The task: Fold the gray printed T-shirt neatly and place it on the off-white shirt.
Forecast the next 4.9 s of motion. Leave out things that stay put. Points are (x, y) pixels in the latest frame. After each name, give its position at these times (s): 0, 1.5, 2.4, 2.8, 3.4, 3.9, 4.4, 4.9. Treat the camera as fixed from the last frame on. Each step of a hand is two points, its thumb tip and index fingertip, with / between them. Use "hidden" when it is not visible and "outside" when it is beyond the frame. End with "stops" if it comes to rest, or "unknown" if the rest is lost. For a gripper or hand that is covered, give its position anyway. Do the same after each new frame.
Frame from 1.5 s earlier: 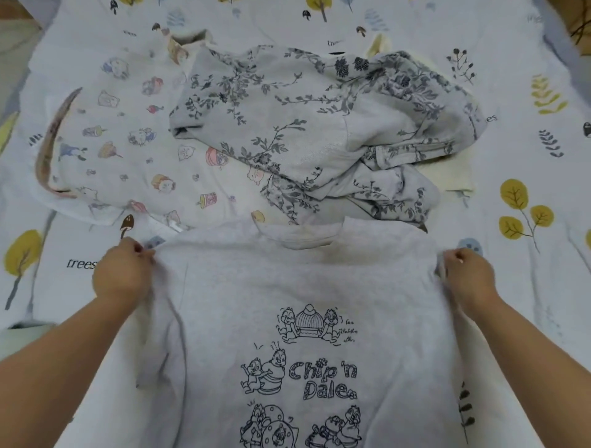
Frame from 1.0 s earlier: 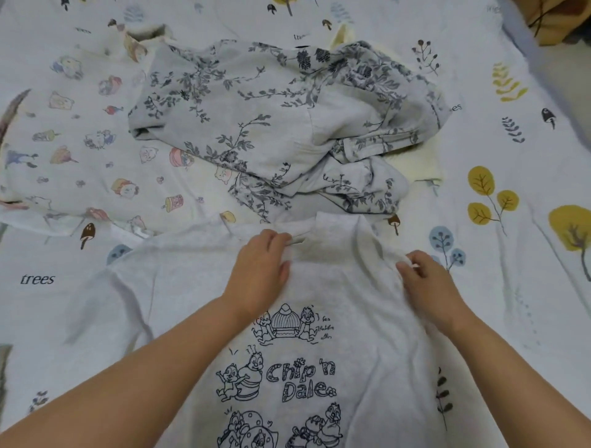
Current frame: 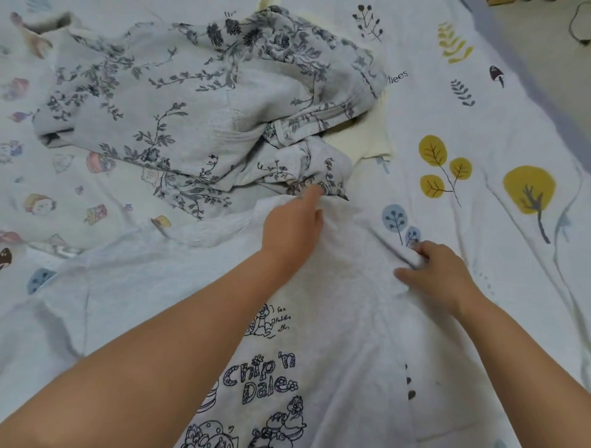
gray cartoon-print T-shirt: (249, 379) (257, 379) (277, 359) (248, 368) (261, 370) (243, 379) (264, 368) (277, 354)
left hand: (316, 201)/(316, 188) (328, 219)/(336, 215) (335, 250)/(347, 224) (181, 308)/(194, 297) (32, 354)/(27, 372) (75, 393)/(86, 391) (134, 402)/(106, 408) (132, 278)/(113, 298)
right hand: (394, 265)/(407, 260) (346, 298)/(359, 306) (341, 279)/(356, 245) (273, 340)/(258, 328) (174, 364)/(163, 356) (178, 312)/(175, 324) (213, 296)/(214, 266) (184, 331)/(202, 295)

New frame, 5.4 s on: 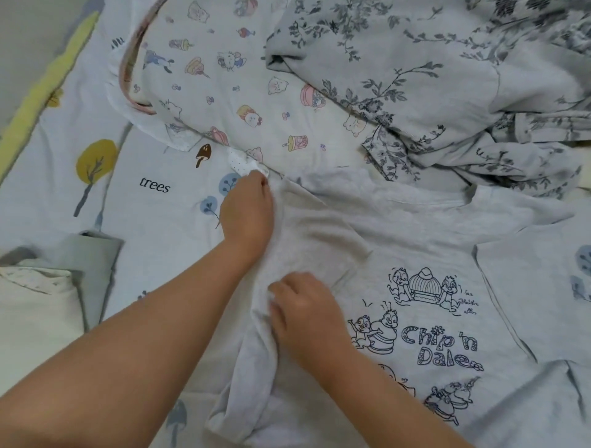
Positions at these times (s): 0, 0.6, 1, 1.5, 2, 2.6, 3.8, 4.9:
gray cartoon-print T-shirt: (411, 342) (390, 341) (390, 341) (404, 359) (401, 365) (410, 409) (400, 325) (423, 281)
left hand: (260, 184)/(262, 190) (293, 265)/(296, 248) (266, 358)/(259, 366) (257, 443)/(263, 412) (211, 420)/(188, 434) outside (275, 309)/(273, 279) (244, 147)/(254, 149)
right hand: (273, 308)/(275, 298) (383, 298)/(377, 278) (440, 430)/(450, 380) outside outside outside outside/(582, 410) outside

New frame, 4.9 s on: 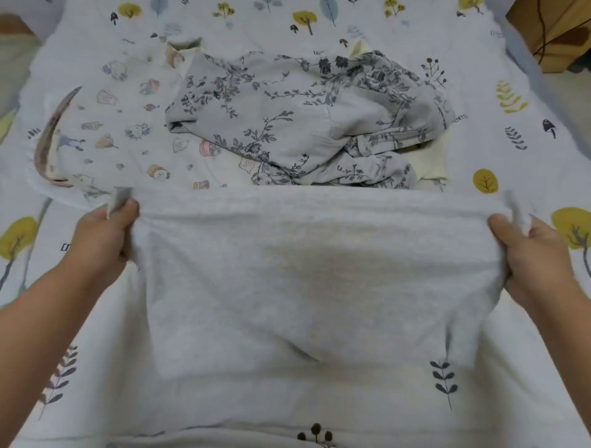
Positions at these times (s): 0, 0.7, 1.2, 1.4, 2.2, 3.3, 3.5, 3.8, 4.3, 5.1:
gray cartoon-print T-shirt: (314, 277) (310, 278) (320, 294) (323, 335) (312, 337) (320, 336) (316, 336) (287, 351) (261, 339) (233, 333)
left hand: (136, 200)/(144, 200) (183, 313)/(167, 334) (159, 331)/(148, 344) (164, 395)/(141, 424) (261, 301)/(243, 269) (286, 396)/(278, 371) (291, 380)/(290, 341) (262, 322)/(280, 312) (242, 321)/(219, 305) (203, 319)/(150, 304)
right hand: (491, 214)/(484, 216) (437, 316)/(445, 331) (499, 331)/(505, 346) (493, 386)/(507, 399) (348, 295)/(357, 258) (456, 373)/(469, 370) (446, 367)/(445, 358) (339, 342)/(334, 312) outside/(246, 395) (245, 392)/(242, 356)

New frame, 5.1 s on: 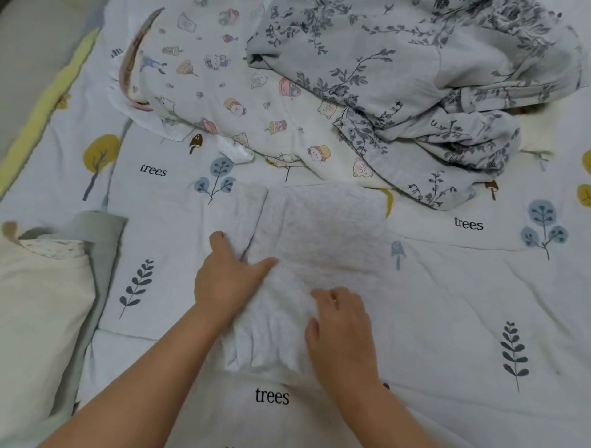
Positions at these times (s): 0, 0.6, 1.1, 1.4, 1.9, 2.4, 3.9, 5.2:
gray cartoon-print T-shirt: (295, 277) (286, 282) (288, 289) (290, 286) (290, 284) (301, 251) (305, 227) outside
left hand: (273, 257)/(221, 234) (223, 313)/(205, 285) (194, 204)/(199, 210) (274, 235)/(259, 248) (252, 296)/(204, 279) (228, 248)/(232, 227) (272, 221)/(246, 219) outside
right hand: (311, 331)/(310, 298) (339, 308)/(352, 273) (364, 270)/(377, 244) (359, 271)/(375, 243) (353, 331)/(381, 294) (383, 268)/(382, 269) (345, 231)/(354, 225) outside

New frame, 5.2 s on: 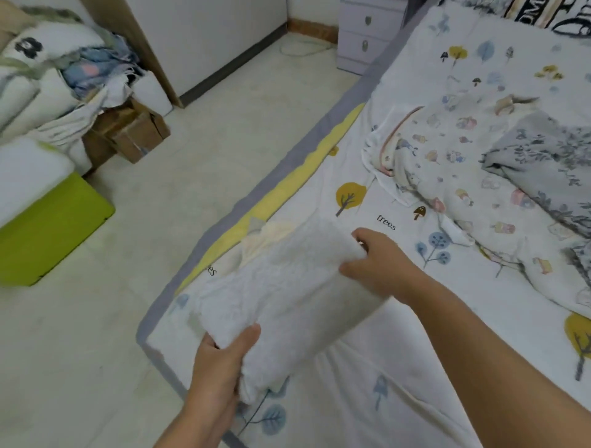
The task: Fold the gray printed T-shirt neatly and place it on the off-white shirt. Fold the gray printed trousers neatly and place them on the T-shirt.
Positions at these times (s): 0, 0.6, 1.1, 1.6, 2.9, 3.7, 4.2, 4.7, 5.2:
gray cartoon-print T-shirt: (291, 300) (267, 309) (282, 298) (282, 298) hidden hidden hidden hidden hidden
gray floral trousers: (549, 176) (549, 176) (549, 176) (549, 176) (549, 176) outside outside hidden hidden
left hand: (259, 327)/(249, 310) (220, 329)/(181, 346) (274, 312)/(246, 282) (269, 308)/(269, 287) outside outside outside unknown
right hand: (340, 267)/(344, 255) (289, 254)/(302, 217) (278, 274)/(289, 241) (301, 301)/(299, 285) outside outside outside unknown

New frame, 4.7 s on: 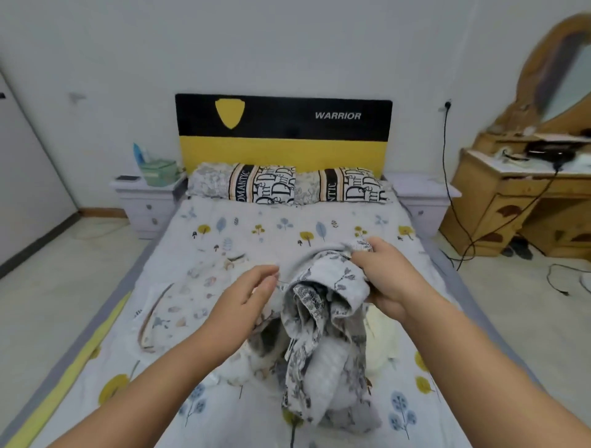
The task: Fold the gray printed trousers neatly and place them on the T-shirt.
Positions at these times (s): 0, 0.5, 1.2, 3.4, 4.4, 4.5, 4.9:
gray floral trousers: (323, 342) (302, 344) (312, 345) outside outside outside outside
left hand: (283, 276)/(285, 266) (290, 227)/(288, 230) (219, 249)/(215, 230) (367, 127)/(357, 159) (477, 318)/(471, 329) (486, 319)/(478, 327) (469, 383)/(457, 370)
right hand: (349, 258)/(341, 245) (336, 217)/(320, 239) (452, 253)/(439, 242) outside outside outside outside

